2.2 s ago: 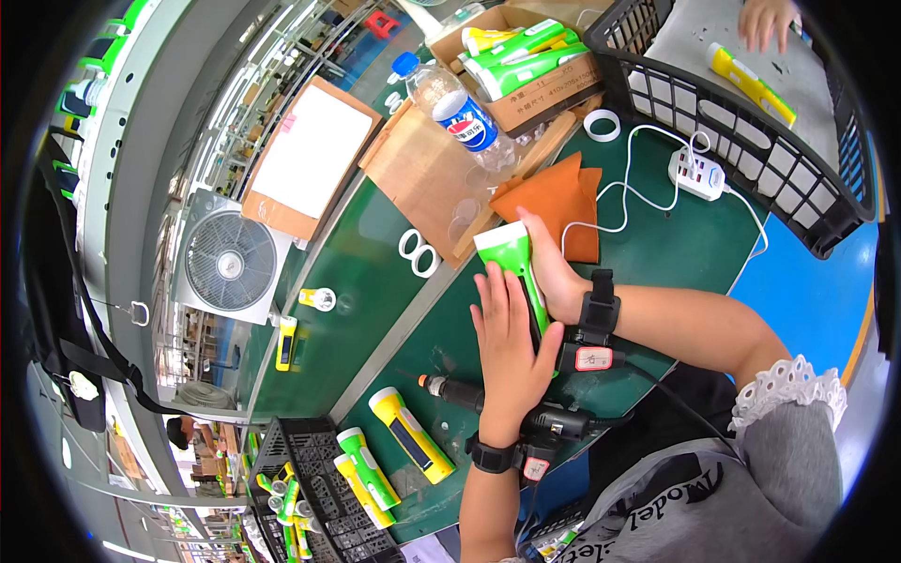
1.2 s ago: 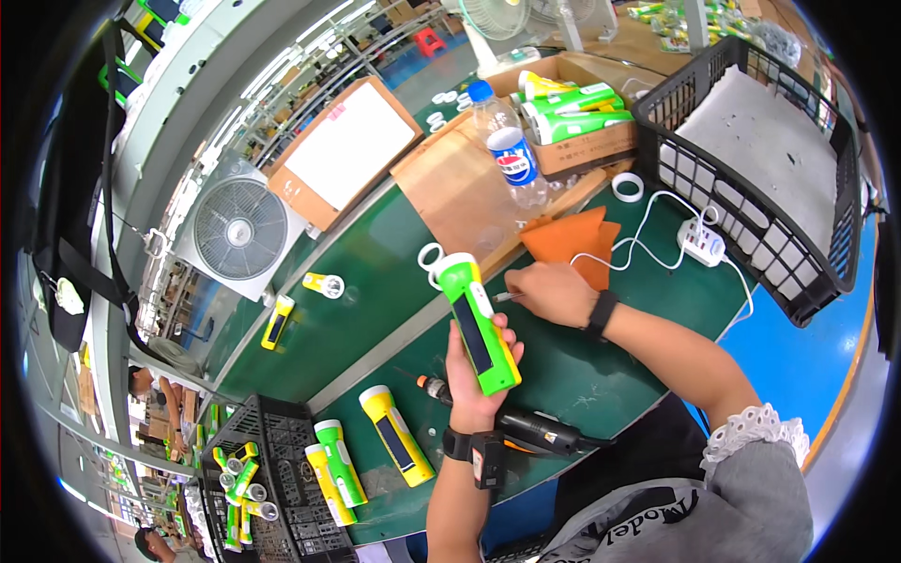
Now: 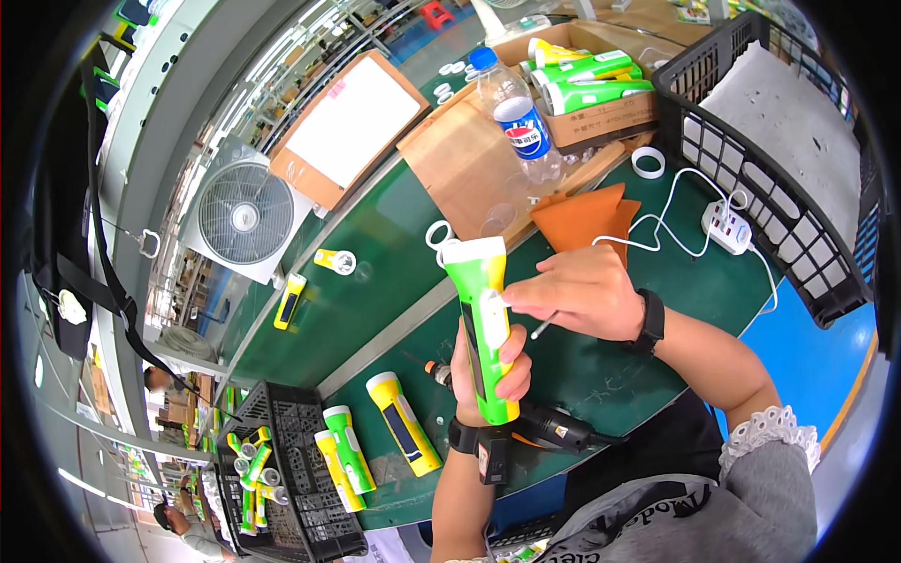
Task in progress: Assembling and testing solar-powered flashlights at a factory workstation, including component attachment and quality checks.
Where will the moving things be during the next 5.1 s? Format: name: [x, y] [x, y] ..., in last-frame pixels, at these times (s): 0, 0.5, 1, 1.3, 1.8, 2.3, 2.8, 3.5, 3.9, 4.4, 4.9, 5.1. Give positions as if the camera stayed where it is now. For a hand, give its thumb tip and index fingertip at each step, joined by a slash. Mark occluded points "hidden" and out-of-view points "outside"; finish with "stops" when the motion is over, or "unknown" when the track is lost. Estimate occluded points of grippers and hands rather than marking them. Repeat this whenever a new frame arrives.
green and yellow solar flashlight: [484, 328] [498, 318] [460, 319] [461, 324] [469, 326] [472, 322] [491, 322] [491, 323] [470, 320] [500, 332] [507, 352] [507, 352]
white charging cable: [608, 239] [620, 240] [657, 238] [584, 290] [584, 290] [584, 290] [584, 290] [584, 290] [584, 290] [584, 290] [609, 309] [640, 243]
white charging cable: [683, 172] [683, 172] [683, 172] [683, 172] [683, 172] [670, 186] [658, 244] [650, 247] [681, 194] [652, 235] stops
orange cloth: [584, 221] [584, 221] [584, 221] [584, 221] [598, 190] [610, 221] stops
white USB power strip: [728, 227] [728, 227] [728, 227] [728, 227] [728, 227] [728, 227] [728, 227] [728, 227] [728, 227] [725, 225] [705, 213] [709, 213]
left hand: [455, 319]/[497, 313] [468, 308]/[512, 300] [438, 315]/[472, 298] [451, 312]/[482, 293] [458, 303]/[492, 290] [466, 303]/[497, 286] [471, 305]/[510, 295] [468, 308]/[508, 293] [448, 311]/[463, 291] [498, 308]/[461, 283] [579, 317]/[563, 311] [522, 250]/[508, 245]
right hand: [531, 309]/[512, 300] [543, 285]/[525, 279] [550, 231]/[543, 226] [558, 235]/[549, 211] [636, 140]/[632, 126] [576, 224]/[565, 218] [533, 278]/[528, 272] [527, 282]/[518, 273] [565, 214]/[559, 202] [752, 244]/[750, 233] [701, 219]/[706, 182] [704, 215]/[713, 187]

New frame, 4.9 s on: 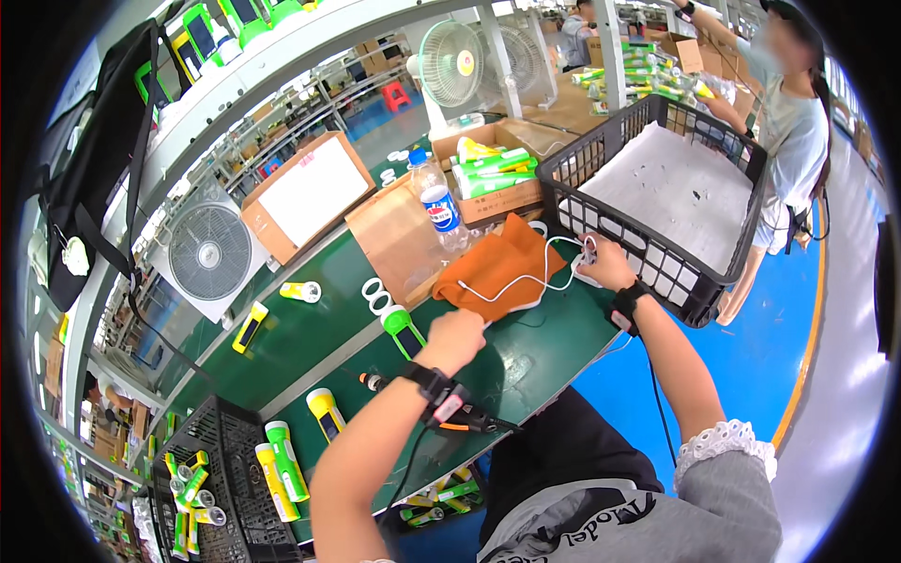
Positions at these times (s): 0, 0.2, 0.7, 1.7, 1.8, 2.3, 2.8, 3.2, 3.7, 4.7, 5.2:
green and yellow solar flashlight: [405, 338] [405, 338] [405, 338] [405, 338] [405, 338] [405, 338] [405, 338] [405, 338] [405, 338] [449, 321] [538, 353]
white charging cable: [493, 321] [492, 258] [440, 222] [575, 274] [570, 285] [504, 260] [467, 152] [495, 74] [558, 142] hidden hidden
left hand: [478, 342]/[467, 339] [430, 279]/[422, 276] [347, 213]/[340, 212] [582, 285]/[574, 268] [586, 283]/[581, 264] [493, 191]/[498, 192] [384, 20]/[406, 25] [460, 223]/[462, 201] [395, 441]/[395, 431] [396, 470]/[382, 460] [349, 476]/[342, 467]
right hand: [580, 269]/[585, 241] [583, 265]/[591, 244] [576, 259]/[582, 253] [575, 262]/[585, 265] [576, 255]/[585, 259] [574, 271]/[592, 246] [491, 271]/[503, 288] [511, 44]/[521, 58] [554, 119]/[560, 125] [473, 334]/[455, 300] [520, 344]/[511, 310]

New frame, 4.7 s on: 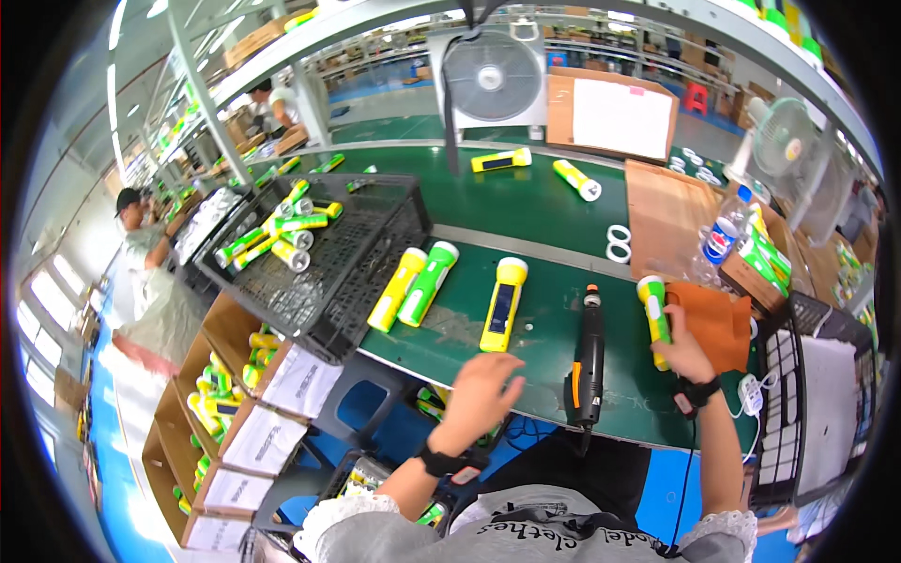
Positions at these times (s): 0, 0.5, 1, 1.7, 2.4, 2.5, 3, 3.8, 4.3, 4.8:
green and yellow solar flashlight: [656, 321] [713, 412] [714, 415] [780, 371] [775, 357] stops
green and yellow solar flashlight: [576, 179] [576, 179] [576, 179] [576, 179] [615, 177] [645, 194] [635, 256] [622, 288] stops
white charging cable: [735, 414] [735, 414] [735, 414] [735, 414] [735, 414] [735, 414] [735, 414] [735, 414] [735, 414] [672, 390]
left hand: [518, 382]/[516, 365] [473, 349]/[476, 337] [457, 359]/[459, 349] [531, 216]/[530, 211] [617, 187]/[615, 173] [635, 191]/[638, 174] [622, 236]/[643, 246] [620, 264]/[629, 284] [624, 256]/[628, 263] [630, 263]/[632, 271]
right hand: [654, 345]/[665, 310] [702, 393]/[724, 367] [711, 387]/[736, 362] [783, 390]/[790, 395] [687, 393]/[689, 375] [698, 360]/[704, 346] [648, 311]/[655, 268] [625, 351]/[626, 352] [628, 361]/[646, 338] [641, 378]/[658, 363]

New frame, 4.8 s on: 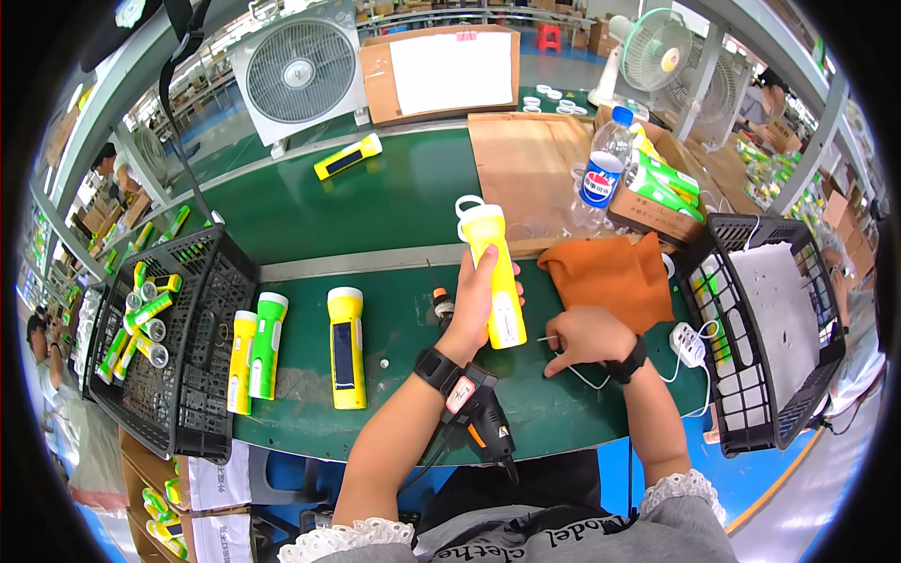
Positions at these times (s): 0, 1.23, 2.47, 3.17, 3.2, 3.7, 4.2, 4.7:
green and yellow solar flashlight: [493, 276] [498, 243] [508, 258] [527, 276] [527, 277] [529, 281] [504, 262] [510, 273]
white charging cable: [591, 383] [635, 335] [638, 322] [649, 326] [649, 326] [647, 328] [589, 311] [628, 320]
left hand: [492, 246]/[499, 251] [524, 269]/[520, 245] [503, 256]/[507, 236] [538, 286]/[529, 267] [539, 286]/[530, 268] [543, 296]/[530, 268] [486, 251]/[516, 258] [500, 260]/[522, 265]
right hand: [550, 371]/[565, 347] [531, 294]/[536, 292] [557, 269]/[556, 251] [564, 269]/[565, 258] [564, 269]/[565, 258] [556, 272]/[559, 265] [573, 276]/[582, 259] [531, 304]/[545, 285]

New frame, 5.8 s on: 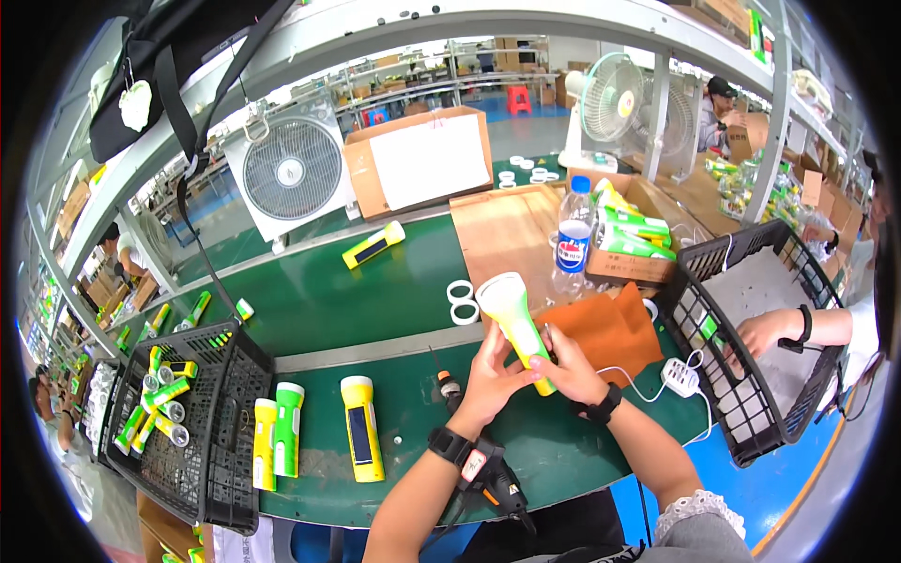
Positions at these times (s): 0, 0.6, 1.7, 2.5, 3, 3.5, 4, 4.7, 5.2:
green and yellow solar flashlight: [518, 329] [492, 368] [610, 193] [611, 204] [611, 204] hidden hidden hidden hidden
green and yellow solar flashlight: [373, 245] [373, 245] [373, 245] [373, 245] [407, 238] [480, 222] [506, 345] [498, 355] [510, 351]
left hand: [541, 373]/[509, 308] [464, 333]/[504, 326] [513, 352]/[522, 348] [365, 293]/[345, 245] [388, 277]/[367, 257] [487, 251]/[488, 247] [490, 313]/[504, 314] [491, 315]/[508, 325] [513, 325]/[515, 315]
right hand: [528, 359]/[545, 345] [531, 347]/[537, 349] [625, 203]/[624, 180] [616, 216]/[617, 218] [634, 160]/[633, 157] [520, 276]/[530, 241] [519, 391]/[523, 345] [558, 426]/[550, 424] [532, 381]/[558, 365]

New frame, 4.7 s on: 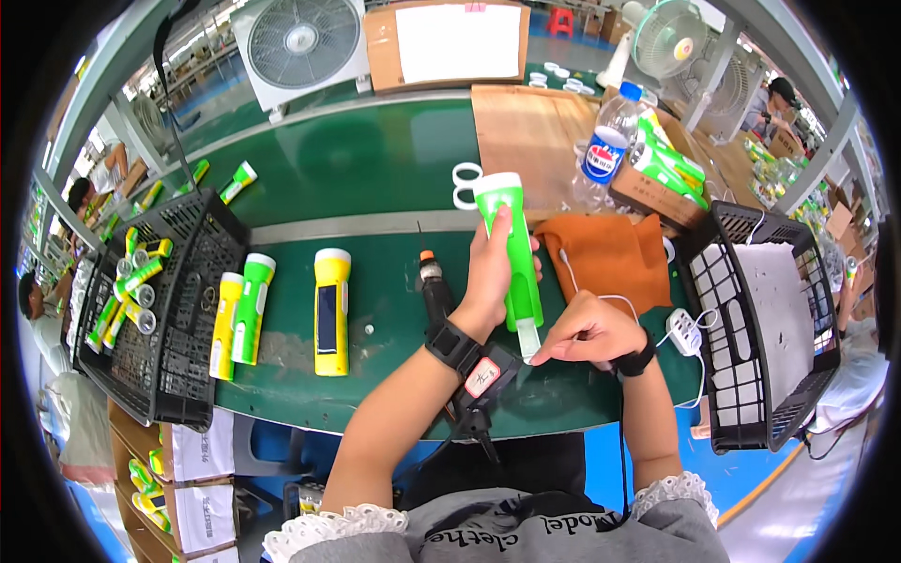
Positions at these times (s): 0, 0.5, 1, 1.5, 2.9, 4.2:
green and yellow solar flashlight: [510, 251] [525, 250] [521, 252] [543, 264] [522, 233] [521, 228]
white charging cable: [608, 297] [608, 297] [589, 297] [619, 299] [582, 296] [633, 312]
left hand: [503, 208]/[519, 226] [529, 223]/[532, 214] [520, 218]/[533, 218] [566, 277]/[537, 218] [502, 217]/[520, 196] [527, 238]/[518, 202]
right hand: [557, 354]/[548, 350] [535, 294]/[568, 283] [569, 269]/[569, 255] [580, 252]/[578, 237] [578, 257]/[585, 253] [529, 319]/[562, 293]

